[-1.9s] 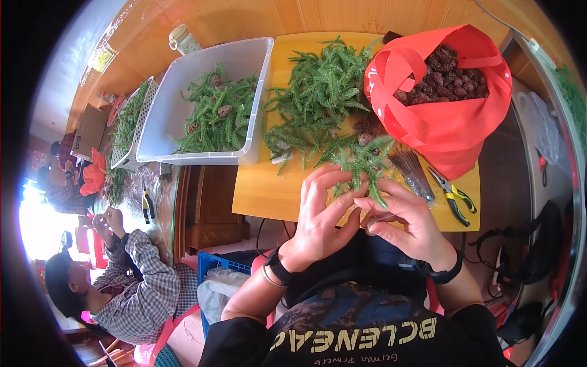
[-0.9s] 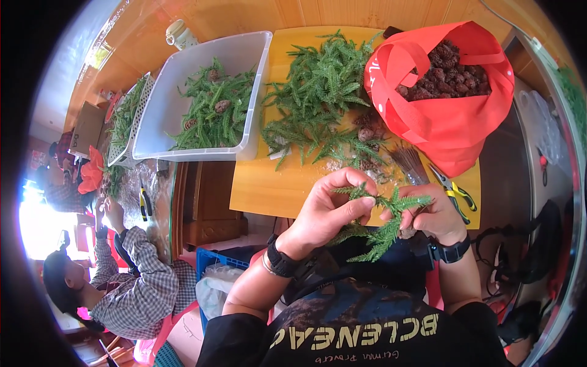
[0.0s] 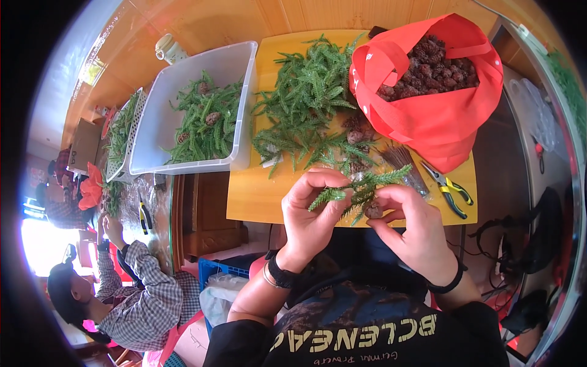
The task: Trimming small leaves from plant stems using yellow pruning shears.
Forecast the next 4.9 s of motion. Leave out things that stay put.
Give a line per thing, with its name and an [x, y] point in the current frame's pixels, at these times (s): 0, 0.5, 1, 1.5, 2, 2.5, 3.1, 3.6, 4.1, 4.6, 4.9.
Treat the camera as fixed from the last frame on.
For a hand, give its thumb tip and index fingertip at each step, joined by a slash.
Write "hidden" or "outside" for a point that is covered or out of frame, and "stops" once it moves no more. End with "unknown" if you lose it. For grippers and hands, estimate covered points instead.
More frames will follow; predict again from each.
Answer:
green artificial pine sprig: [360, 188] [359, 189] [358, 189] [356, 190] [353, 200] [353, 206] [365, 227] [367, 229] [363, 225] [366, 222] [361, 215]
small pine cone on a wire: [373, 210] [369, 200] [367, 198] [366, 198] hidden hidden hidden hidden hidden hidden hidden
left hand: [344, 192]/[338, 183] [349, 195]/[345, 185] [349, 192]/[348, 185] [348, 196]/[349, 186] [365, 213]/[347, 190] [355, 213]/[341, 195] [363, 226]/[366, 212] [364, 231]/[363, 220] [364, 224]/[356, 212] [353, 222]/[351, 221] [361, 219]/[345, 208]
right hand: [377, 220]/[378, 191] [373, 212]/[375, 167] [369, 208]/[370, 174] [364, 206]/[371, 178] [365, 212]/[371, 182] [365, 219]/[371, 183] [380, 215]/[386, 208] [380, 225]/[390, 217] [379, 226]/[392, 218] [379, 230]/[387, 224] [375, 228]/[383, 215]

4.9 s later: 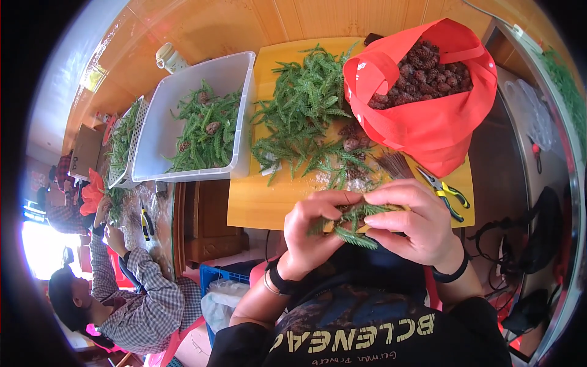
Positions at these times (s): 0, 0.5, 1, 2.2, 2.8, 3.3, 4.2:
green artificial pine sprig: [356, 220] [356, 203] [362, 198] [362, 193] [362, 197] [369, 214] [376, 224]
small pine cone on a wire: hidden [370, 216] [372, 212] [364, 203] [363, 206] hidden hidden
left hand: [357, 224]/[340, 214] [352, 208]/[337, 196] [353, 208]/[343, 198] [348, 201]/[344, 193] [360, 215]/[346, 199] [368, 228]/[354, 216] [372, 239]/[368, 231]
right hand: [370, 233]/[376, 221] [363, 229]/[371, 202] [366, 220]/[381, 203] [364, 211]/[384, 209] [361, 220]/[384, 212] [384, 209]/[383, 170] [383, 227]/[390, 200]

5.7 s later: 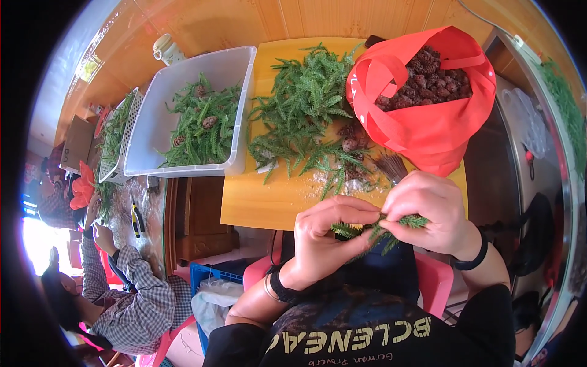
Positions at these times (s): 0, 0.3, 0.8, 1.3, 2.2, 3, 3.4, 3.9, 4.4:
green artificial pine sprig: [378, 228] [381, 229] [387, 225] [389, 224] [398, 224] [385, 218] [384, 217] [382, 218] [384, 228]
left hand: [373, 232]/[370, 220] [374, 231]/[372, 220] [376, 231]/[377, 219] [381, 228]/[380, 215] [394, 227]/[380, 213] [373, 211]/[362, 205] [373, 208]/[363, 203] [370, 210]/[361, 203] [383, 228]/[370, 217]
right hand: [385, 219]/[394, 214] [392, 222]/[392, 216] [401, 218]/[401, 212] [405, 217]/[404, 212] [416, 206]/[415, 197] [400, 206]/[403, 198] [407, 211]/[403, 202] [404, 206]/[399, 197] [403, 224]/[403, 203]

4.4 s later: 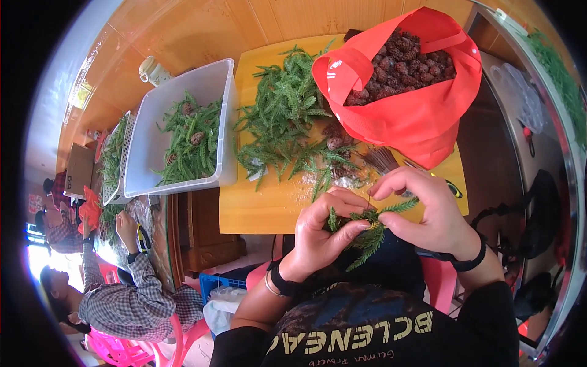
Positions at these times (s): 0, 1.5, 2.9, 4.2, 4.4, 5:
green artificial pine sprig: [369, 225] [348, 237] [346, 240] [322, 263] [312, 265] [310, 270]
yellow and black pliers: [446, 185] [447, 193] [403, 212] [398, 214] [385, 218] [378, 219]
left hand: [368, 224]/[353, 214] [337, 230]/[328, 213] [344, 231]/[329, 218] [325, 252]/[326, 235] [308, 255]/[320, 236] [302, 260]/[321, 244]
right hand: [388, 219]/[385, 197] [450, 210]/[457, 204] [416, 224]/[428, 216] [411, 225]/[424, 214] [399, 228]/[413, 216] [394, 225]/[405, 214]

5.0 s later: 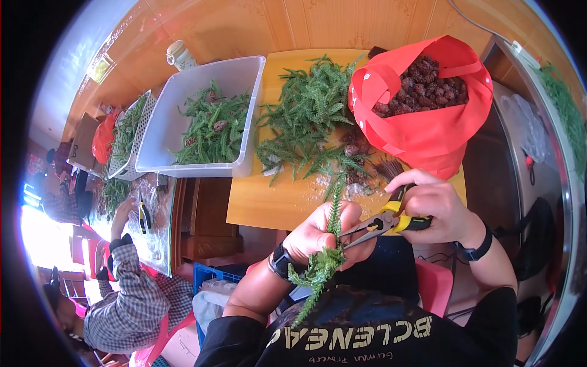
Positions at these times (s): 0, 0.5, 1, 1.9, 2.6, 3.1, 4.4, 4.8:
green artificial pine sprig: [327, 257] [327, 252] [334, 239] [359, 218] [380, 201] [382, 197] [372, 215] [378, 223]
yellow and black pliers: [390, 219] [391, 220] [398, 213] [424, 191] [448, 202] stops
left hand: [325, 244]/[338, 235] [325, 238]/[336, 232] [336, 223]/[327, 211] [351, 205]/[343, 198] [368, 199]/[368, 192] [375, 206]/[369, 188] [366, 207]/[364, 203] [369, 205]/[368, 203]
right hand: [402, 228]/[413, 218] [404, 226]/[421, 218] [411, 228]/[421, 217] [427, 206]/[437, 203] [381, 207]/[388, 187] [387, 197]/[396, 189] [393, 206]/[384, 195] [393, 208]/[381, 198]

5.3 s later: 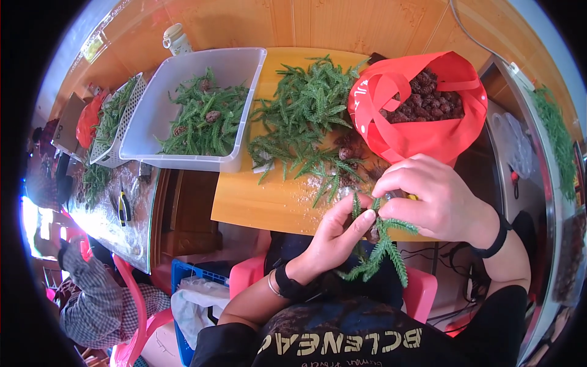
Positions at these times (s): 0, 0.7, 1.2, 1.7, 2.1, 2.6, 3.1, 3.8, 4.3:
green artificial pine sprig: [378, 237] [379, 248] [378, 250] [379, 229] [378, 240] [383, 239] [383, 240] [384, 240] [383, 248]
left hand: [372, 214]/[373, 208] [378, 230]/[374, 222] [379, 236]/[377, 227] [382, 226]/[369, 214] [377, 226]/[372, 217] [383, 230]/[375, 220] [380, 226]/[374, 215] [383, 226]/[375, 219] [385, 234]/[373, 222]
right hand: [395, 221]/[392, 213] [395, 233]/[393, 223] [399, 237]/[395, 231] [397, 218]/[396, 207] [404, 226]/[391, 214] [404, 236]/[407, 210] [407, 222]/[399, 213] [404, 223]/[404, 209] [407, 234]/[400, 222]

